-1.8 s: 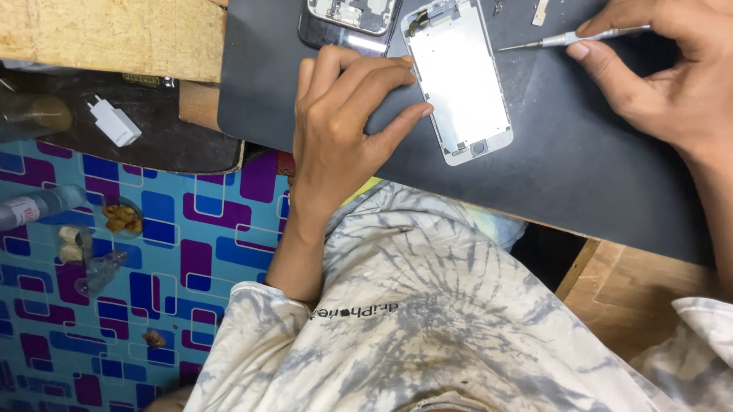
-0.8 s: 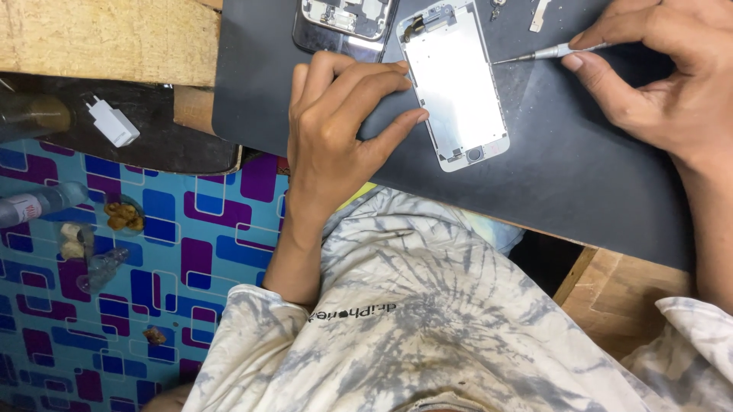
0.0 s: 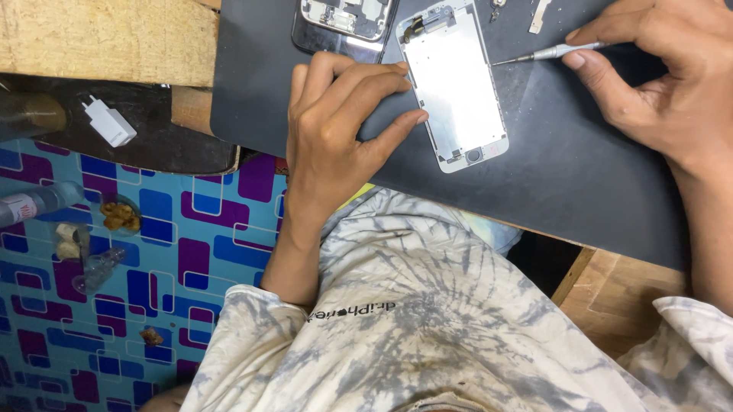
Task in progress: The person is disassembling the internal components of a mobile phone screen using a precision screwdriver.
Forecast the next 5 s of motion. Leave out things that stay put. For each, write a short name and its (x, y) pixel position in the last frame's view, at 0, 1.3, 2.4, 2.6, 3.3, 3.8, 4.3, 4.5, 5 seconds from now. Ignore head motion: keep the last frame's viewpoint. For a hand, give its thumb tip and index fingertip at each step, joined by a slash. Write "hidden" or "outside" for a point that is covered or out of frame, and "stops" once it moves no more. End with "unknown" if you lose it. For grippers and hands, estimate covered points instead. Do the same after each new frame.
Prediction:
silver precision screwdriver: (566, 49) (562, 47) (607, 37) (696, 46) (472, 97) (484, 79) (510, 96) (495, 99) (606, 53)
white phone screen assembly: (452, 85) (452, 85) (452, 85) (452, 85) (443, 82) (446, 96) (470, 110) (462, 114) (432, 114)
left hand: (428, 111)/(406, 85) (428, 110)/(407, 90) (425, 112)/(405, 89) (421, 108)/(401, 90) (409, 106)/(397, 88) (395, 105)/(377, 72) (439, 173)/(417, 70) (435, 158)/(415, 79) (417, 165)/(379, 114)
right hand: (564, 38)/(578, 42) (570, 29)/(586, 36) (629, 12)/(633, 39) (697, 74)/(677, 58) (414, 155)/(493, 100) (442, 144)/(494, 100) (494, 153)/(523, 116) (484, 152)/(506, 116) (582, 83)/(594, 64)

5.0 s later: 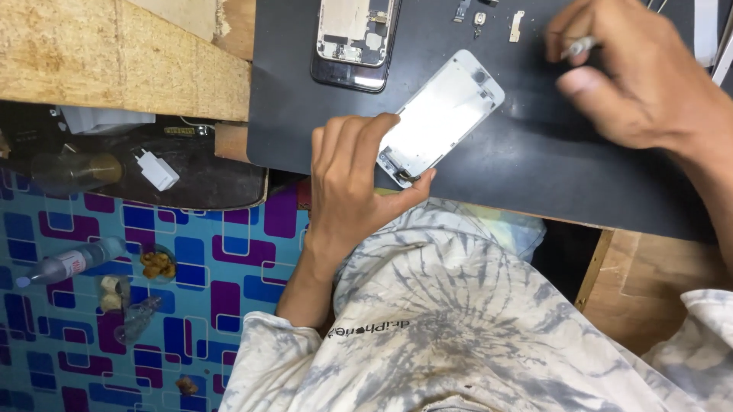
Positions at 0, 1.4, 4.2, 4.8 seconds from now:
silver precision screwdriver: (583, 45) (602, 39) hidden (610, 35)
left hand: (432, 162)/(394, 122) (456, 152)/(409, 123) (425, 174)/(407, 145) (424, 172)/(405, 145)
right hand: (567, 72)/(576, 56) (612, 42)/(610, 40) unknown

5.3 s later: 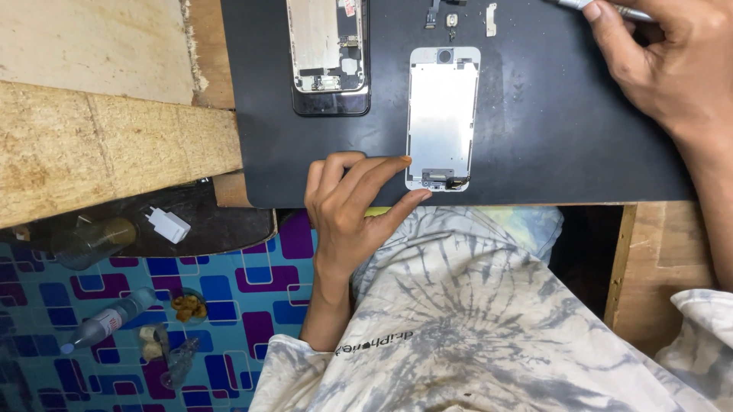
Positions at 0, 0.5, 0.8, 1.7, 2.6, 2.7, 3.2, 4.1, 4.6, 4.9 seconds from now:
silver precision screwdriver: (598, 6) (614, 5) (612, 5) (628, 12) (633, 12) (632, 11) (634, 13) (609, 7) stops
right hand: outside/(596, 1) (602, 1)/(609, 11) (600, 2)/(612, 18) outside/(631, 35) outside/(641, 41) outside/(640, 39) outside/(644, 41) outside/(652, 39) outside/(648, 39) outside/(639, 32)

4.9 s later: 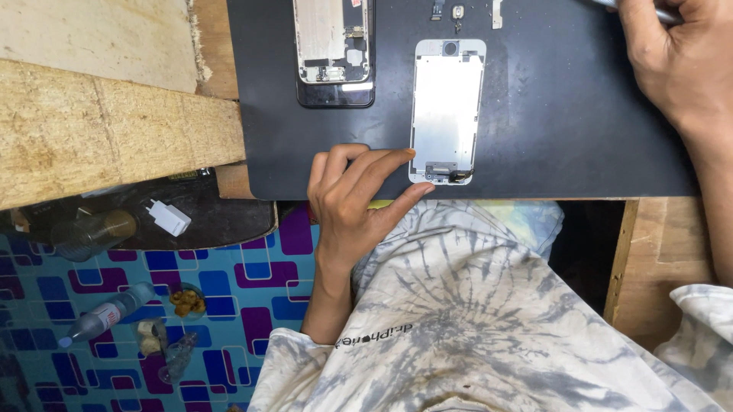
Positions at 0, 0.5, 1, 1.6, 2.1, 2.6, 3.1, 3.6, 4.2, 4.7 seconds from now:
silver precision screwdriver: (615, 2) (584, 39) (560, 69) (550, 72) (550, 70) (549, 72) (549, 71) (554, 66) (560, 50) (560, 51)
right hand: outside/(645, 28) (592, 24)/(602, 36) (558, 65)/(565, 58) (548, 75)/(555, 64) (547, 76)/(554, 65) (545, 76)/(553, 65) (545, 76)/(552, 65) (553, 64)/(563, 57) (560, 44)/(566, 42) (562, 43)/(567, 40)

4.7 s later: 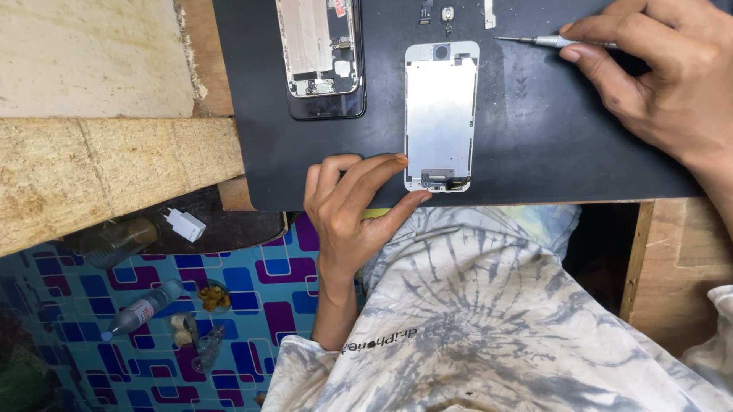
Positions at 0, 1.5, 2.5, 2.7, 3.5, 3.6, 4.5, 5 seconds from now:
silver precision screwdriver: (561, 42) (543, 65) (538, 55) stops
left hand: (430, 188)/(404, 164) (430, 189)/(404, 165) (425, 188)/(405, 137) stops
right hand: (563, 34)/(568, 30) (541, 63)/(548, 56) (539, 48)/(542, 46) (542, 49)/(546, 44) (536, 56)/(561, 44) (538, 52)/(557, 44) (534, 54)/(559, 41) (530, 52)/(556, 41)

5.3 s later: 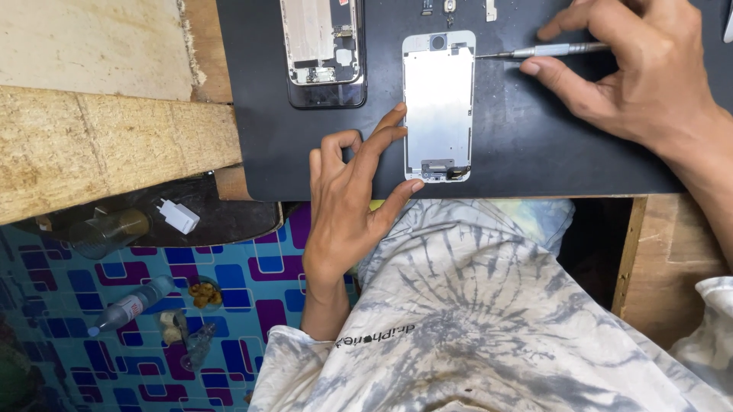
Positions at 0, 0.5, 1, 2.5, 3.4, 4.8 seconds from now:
silver precision screwdriver: (544, 50) (599, 0) (587, 3) (582, 7) outside (548, 100)
right hand: (529, 52)/(556, 36) (580, 11)/(603, 4) outside (578, 3)/outside outside (543, 107)/(555, 92)

